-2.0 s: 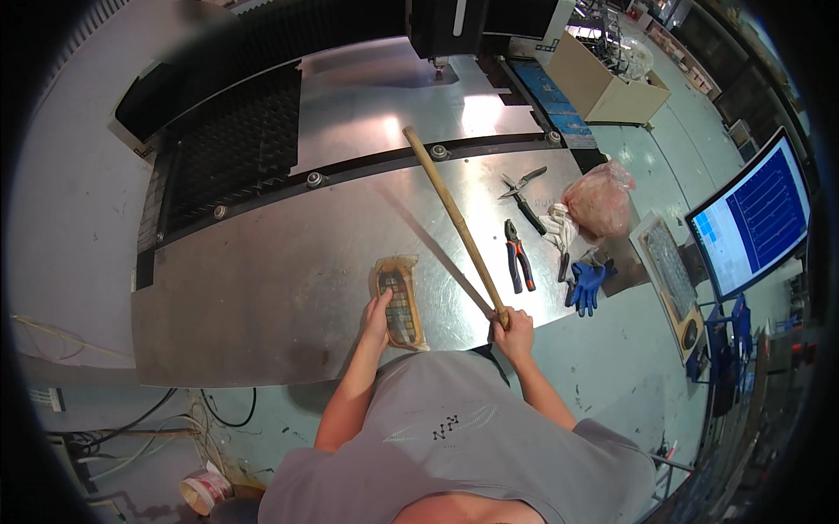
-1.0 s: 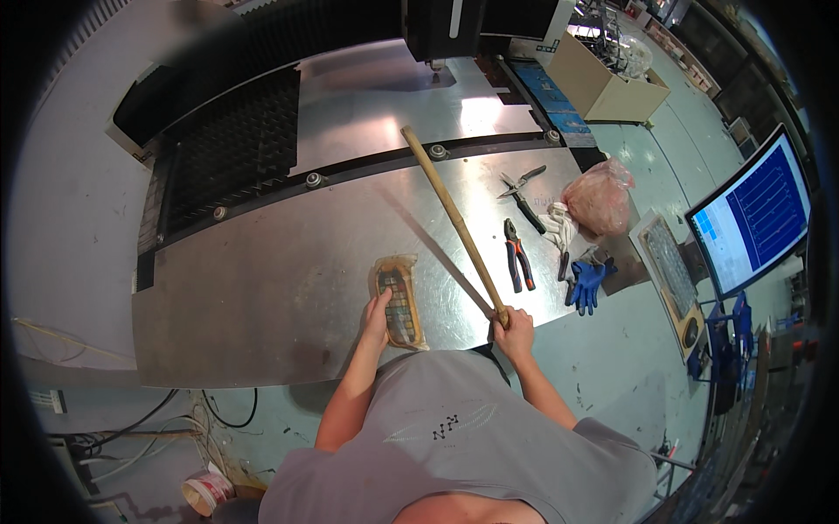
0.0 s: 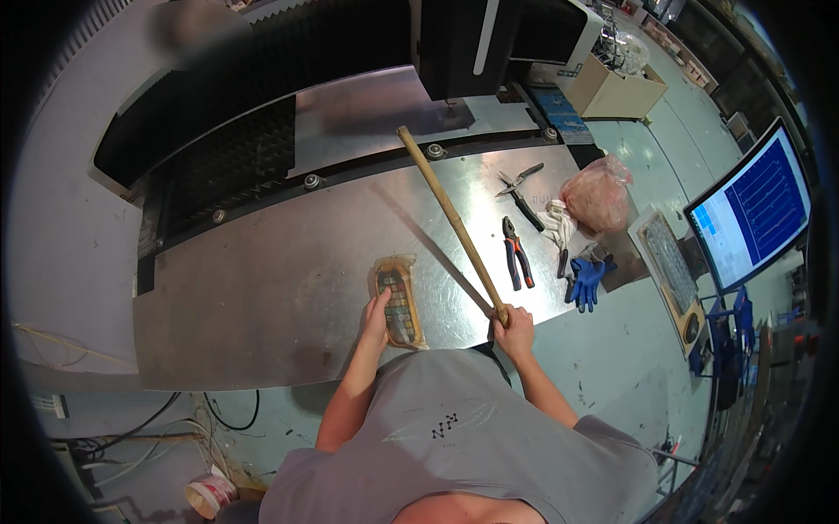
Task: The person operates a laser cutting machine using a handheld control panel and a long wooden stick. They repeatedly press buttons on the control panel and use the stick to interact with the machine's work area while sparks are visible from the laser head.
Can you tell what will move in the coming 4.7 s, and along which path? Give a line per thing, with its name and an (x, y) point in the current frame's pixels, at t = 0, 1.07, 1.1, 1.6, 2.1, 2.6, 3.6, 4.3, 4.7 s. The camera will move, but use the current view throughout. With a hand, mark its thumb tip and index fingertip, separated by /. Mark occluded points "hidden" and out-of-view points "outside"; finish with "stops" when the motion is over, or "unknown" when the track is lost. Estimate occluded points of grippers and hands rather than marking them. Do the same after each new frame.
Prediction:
long wooden stick: (460, 227) (460, 231) (459, 231) (460, 227) (456, 230) (448, 241) (455, 228) (444, 236) (444, 237)
left hand: (387, 288)/(396, 288) (386, 293)/(394, 292) (386, 293)/(394, 292) (387, 288)/(395, 287) (380, 290)/(388, 289) (366, 286)/(379, 283) (383, 291)/(392, 289) (365, 286)/(379, 284) (367, 285)/(380, 282)

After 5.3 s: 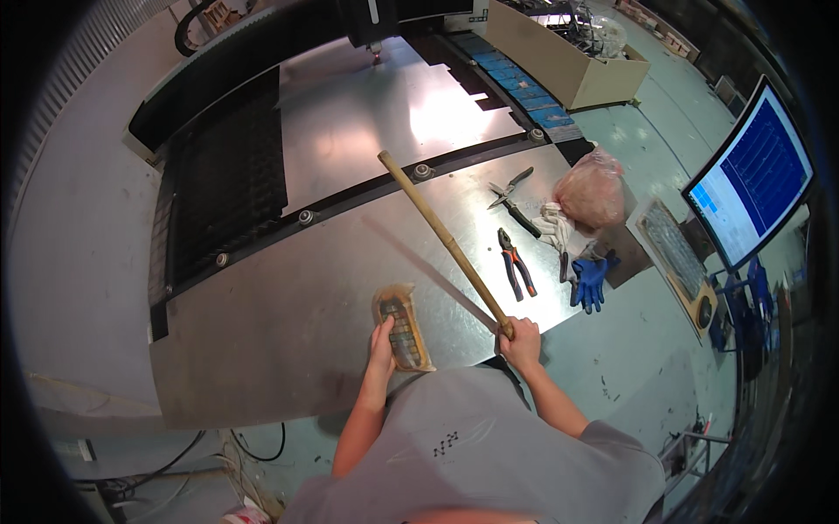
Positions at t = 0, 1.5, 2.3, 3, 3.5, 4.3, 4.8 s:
long wooden stick: (451, 244) (445, 249) (448, 250) (540, 230) (528, 241) (493, 178) (483, 153)
plastic-wrapped handheld control panel: (401, 329) (400, 328) (400, 328) (405, 327) (408, 323) (418, 322) (420, 324)
left hand: (389, 317)/(398, 314) (388, 316)/(397, 314) (387, 316)/(396, 313) (391, 314)/(400, 312) (394, 313)/(403, 310) (402, 313)/(408, 310) (404, 317)/(416, 309)
right hand: (502, 333)/(504, 328) (502, 334)/(502, 326) (502, 335)/(502, 324) (521, 319)/(524, 313) (534, 288)/(532, 283) (509, 205)/(509, 194) (497, 174)/(496, 167)

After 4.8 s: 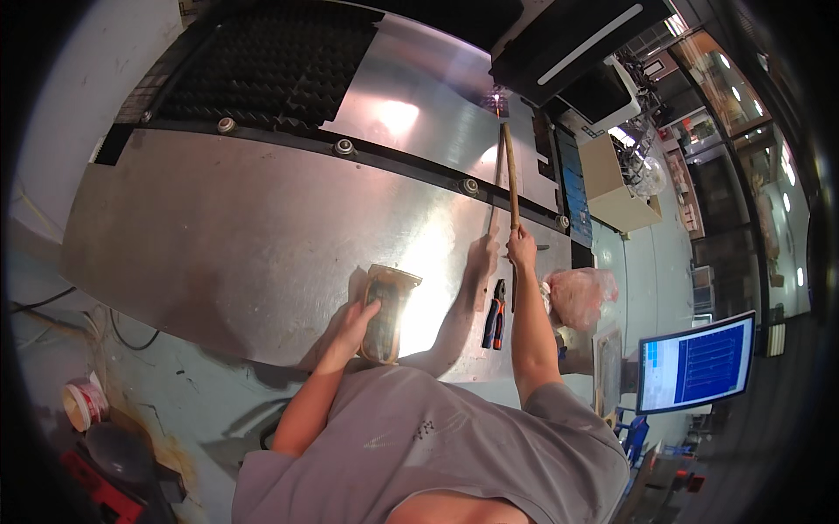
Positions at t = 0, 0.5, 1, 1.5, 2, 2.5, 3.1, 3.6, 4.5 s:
long wooden stick: (514, 203) (514, 193) (506, 192) (236, 301) (171, 427) (184, 469) (189, 484) (200, 476) (424, 247)
plastic-wrapped handheld control panel: (384, 314) (384, 315) (383, 316) (372, 280) (375, 290) (372, 293) (371, 296) (373, 297) (378, 313)
left hand: (376, 302)/(386, 298) (376, 305)/(386, 301) (374, 304)/(385, 301) (357, 303)/(365, 299) (360, 299)/(366, 295) (359, 298)/(365, 295) (362, 298)/(368, 294) (364, 296)/(370, 292) (368, 296)/(376, 296)
right hand: (514, 228)/(515, 221) (513, 213)/(509, 211) (497, 210)/(496, 208) (283, 383)/(203, 250) outside/(168, 379) outside/(207, 437) outside/(245, 469) outside/(248, 467) (447, 348)/(452, 334)

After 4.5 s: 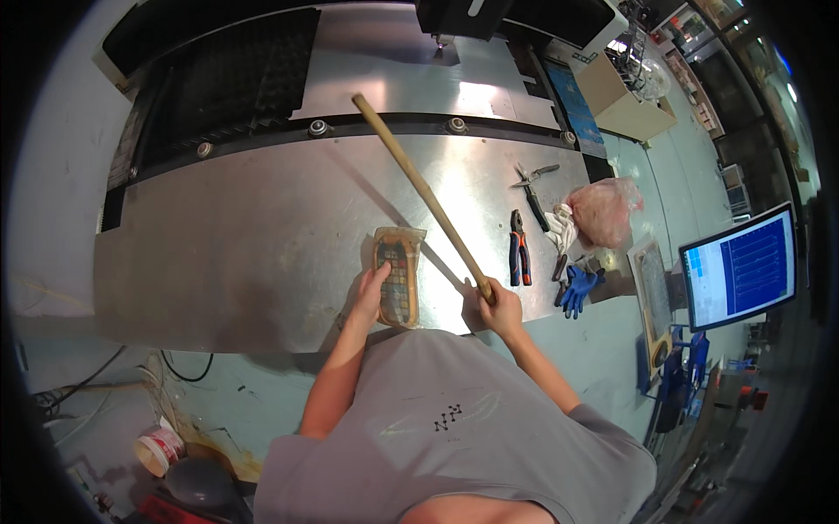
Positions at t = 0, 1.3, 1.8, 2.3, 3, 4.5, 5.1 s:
right hand: (478, 296)/(480, 280) (465, 312)/(469, 295) stops

